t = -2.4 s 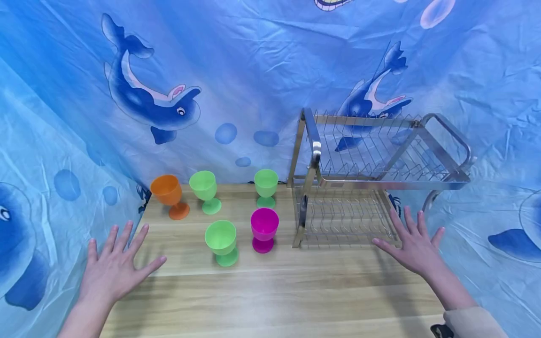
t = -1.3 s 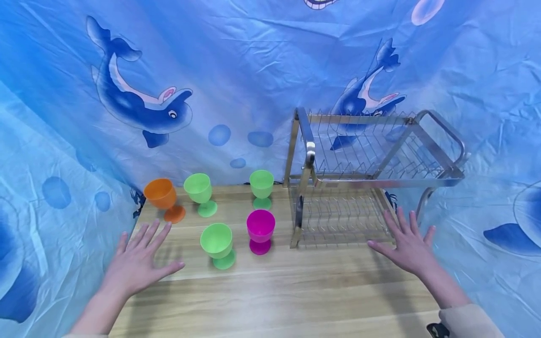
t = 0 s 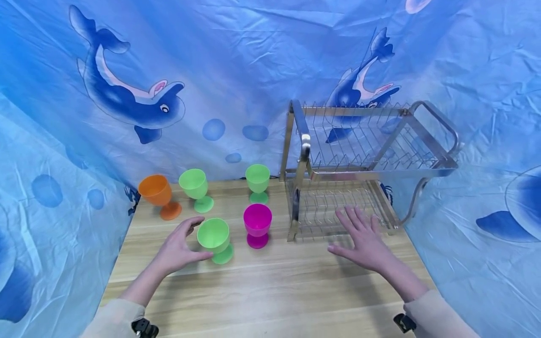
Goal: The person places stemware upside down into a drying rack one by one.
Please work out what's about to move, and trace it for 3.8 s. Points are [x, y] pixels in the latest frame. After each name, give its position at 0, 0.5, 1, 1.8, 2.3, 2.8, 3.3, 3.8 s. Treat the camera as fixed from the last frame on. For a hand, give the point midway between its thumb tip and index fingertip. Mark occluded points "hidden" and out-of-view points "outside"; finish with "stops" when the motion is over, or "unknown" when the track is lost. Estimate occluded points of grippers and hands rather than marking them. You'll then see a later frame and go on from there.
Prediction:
green plastic goblet: [216, 240] [216, 239] [213, 241] [235, 235] [256, 232] [262, 232] [264, 231] [271, 232]
left hand: [202, 238] [208, 234] [201, 234] [215, 226] [239, 221] [245, 223] [245, 221] [247, 231]
right hand: [331, 231] [319, 237] [307, 240] [275, 241] [272, 246] [273, 251] [276, 250] [285, 241]

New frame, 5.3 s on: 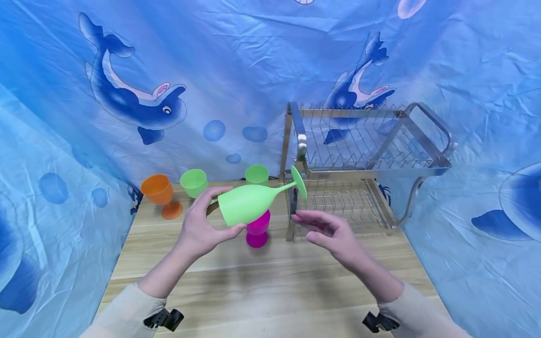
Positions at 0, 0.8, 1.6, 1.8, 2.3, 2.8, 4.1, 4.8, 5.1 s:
green plastic goblet: [255, 201] [269, 205] [274, 206] [275, 206] [276, 208] [280, 212] [282, 210] [283, 208] [286, 204]
left hand: [232, 209] [246, 213] [253, 216] [255, 216] [258, 217] [262, 217] [264, 215] [266, 213] [273, 209]
right hand: [297, 223] [279, 189] [283, 187] [284, 186] [281, 186] [275, 190] [273, 196] [273, 199] [281, 189]

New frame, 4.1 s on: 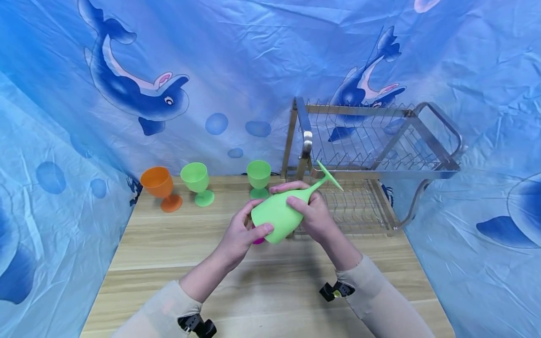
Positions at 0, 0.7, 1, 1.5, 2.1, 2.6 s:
green plastic goblet: [286, 209] [287, 208] [290, 203] [293, 201] [342, 171] [378, 118]
left hand: [266, 214] [268, 212] [276, 208] [279, 206] [271, 182] [295, 148]
right hand: [277, 195] [277, 198] [286, 188] [290, 183] [338, 147] [369, 96]

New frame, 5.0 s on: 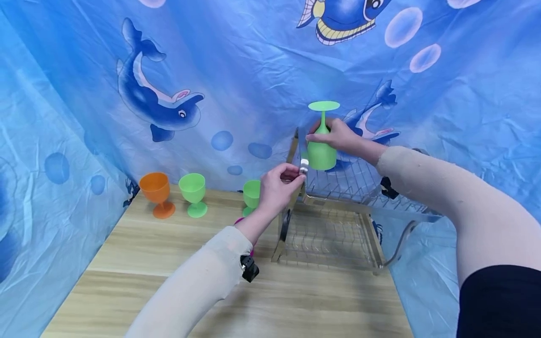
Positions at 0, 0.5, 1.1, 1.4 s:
right hand: [306, 136] [319, 138] [316, 138] [326, 138]

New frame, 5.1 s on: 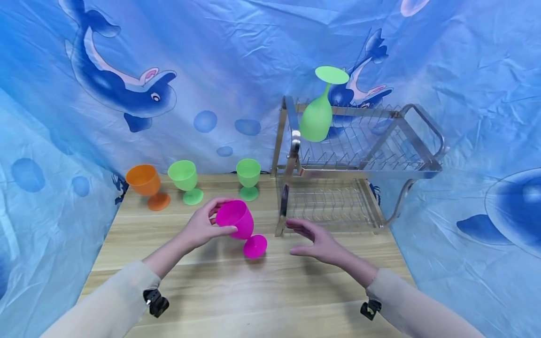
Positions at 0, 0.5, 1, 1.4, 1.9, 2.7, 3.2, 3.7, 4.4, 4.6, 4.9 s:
magenta plastic goblet: [240, 225] [248, 227] [250, 223] [251, 221] [251, 223] [258, 224] [250, 214] [252, 211] [267, 210] [269, 210] [272, 210]
left hand: [229, 215] [233, 216] [234, 212] [236, 211] [234, 216] [240, 230] [228, 220] [229, 217] [244, 215] [248, 214] [252, 213]
right hand: [284, 237] [261, 240] [257, 240] [258, 239] [263, 237] [270, 226] [285, 228] [272, 221] [267, 198] stops

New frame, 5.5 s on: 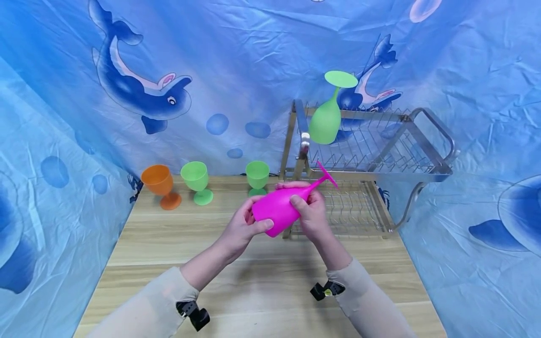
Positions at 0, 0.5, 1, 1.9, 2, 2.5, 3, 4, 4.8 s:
magenta plastic goblet: [285, 206] [329, 199] [405, 151] [388, 102] [384, 104] [374, 111] [369, 116] stops
left hand: [267, 209] [274, 181] [298, 147] stops
right hand: [283, 191] [326, 181] [399, 128] [381, 89] [377, 91] [365, 99] [360, 106] [360, 106] [402, 131]

